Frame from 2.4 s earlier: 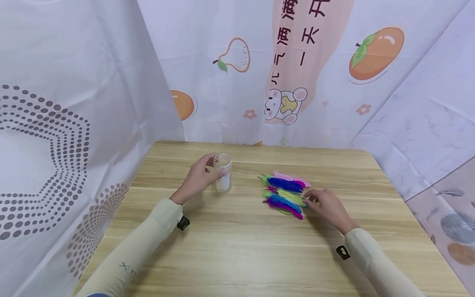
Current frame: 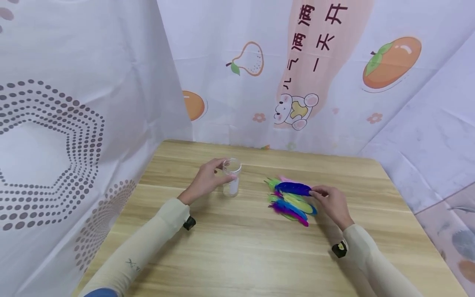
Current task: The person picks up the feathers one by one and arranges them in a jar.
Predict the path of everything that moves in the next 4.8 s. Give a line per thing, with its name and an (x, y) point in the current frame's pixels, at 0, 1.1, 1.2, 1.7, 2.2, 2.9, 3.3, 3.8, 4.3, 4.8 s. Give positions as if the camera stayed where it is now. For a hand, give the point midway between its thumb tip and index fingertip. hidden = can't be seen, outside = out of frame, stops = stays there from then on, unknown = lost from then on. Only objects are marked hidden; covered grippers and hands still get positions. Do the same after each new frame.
dark blue feather: (293, 188) (294, 185) (293, 184) (294, 181) (292, 179) (287, 174) (283, 170) (279, 166) (272, 161) (270, 157)
right hand: (311, 192) (310, 185) (312, 185) (311, 182) (309, 180) (304, 175) (301, 171) (296, 166) (290, 161) (288, 155)

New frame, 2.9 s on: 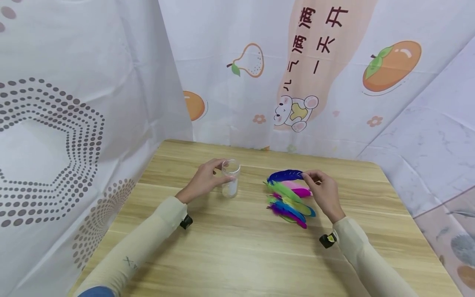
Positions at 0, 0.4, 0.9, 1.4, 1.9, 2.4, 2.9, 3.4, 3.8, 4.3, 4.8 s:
dark blue feather: (286, 175) (282, 171) (278, 167) (272, 162) (269, 158) (260, 153) (251, 153) (243, 158) (238, 161) (232, 165) (230, 169)
right hand: (303, 177) (300, 172) (295, 168) (289, 162) (287, 156) (278, 152) (268, 151) (258, 155) (251, 157) (240, 159) (234, 161)

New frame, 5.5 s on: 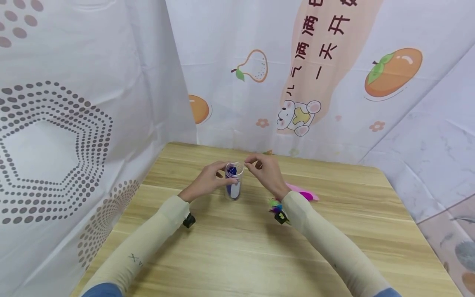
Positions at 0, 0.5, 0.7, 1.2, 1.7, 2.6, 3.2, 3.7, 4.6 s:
right hand: (244, 164) (263, 166) (270, 168) (287, 176) (301, 182) (313, 193) (309, 198) (312, 199) (316, 190)

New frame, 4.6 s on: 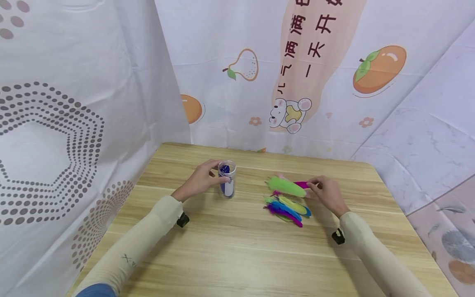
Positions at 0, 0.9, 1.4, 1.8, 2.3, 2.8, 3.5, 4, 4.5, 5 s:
magenta feather: (298, 185) (294, 176) (294, 173) (293, 173) (290, 172) (287, 170) (285, 170) (281, 167) (277, 165) (272, 161)
right hand: (308, 186) (314, 177) (314, 175) (313, 175) (310, 173) (307, 171) (305, 170) (301, 168) (298, 165) (293, 160)

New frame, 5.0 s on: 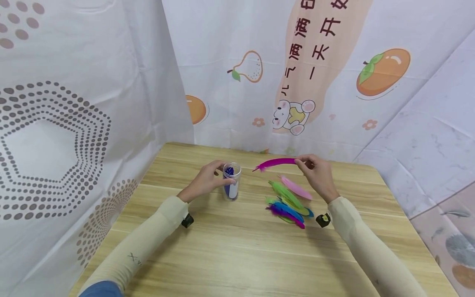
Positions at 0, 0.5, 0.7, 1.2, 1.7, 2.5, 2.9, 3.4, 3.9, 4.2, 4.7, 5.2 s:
magenta feather: (275, 162) (271, 159) (270, 159) (267, 156) (259, 156) (251, 159) (245, 161) (241, 163) (237, 167) (234, 169) (231, 174) (231, 175)
right hand: (296, 162) (291, 159) (290, 158) (286, 154) (280, 154) (268, 154) (262, 156) (255, 157) (247, 162) (244, 164) (241, 167) (251, 169)

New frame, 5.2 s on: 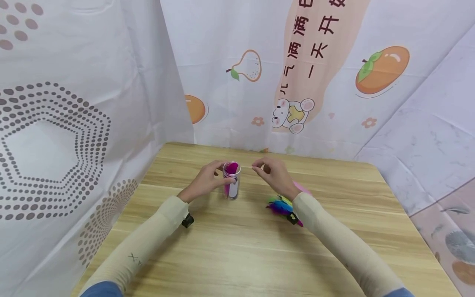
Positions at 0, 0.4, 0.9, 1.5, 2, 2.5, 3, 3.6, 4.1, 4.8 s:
right hand: (251, 168) (266, 172) (281, 179) (297, 187) (302, 191) (307, 193) (308, 194) (309, 196) (309, 192) (309, 187)

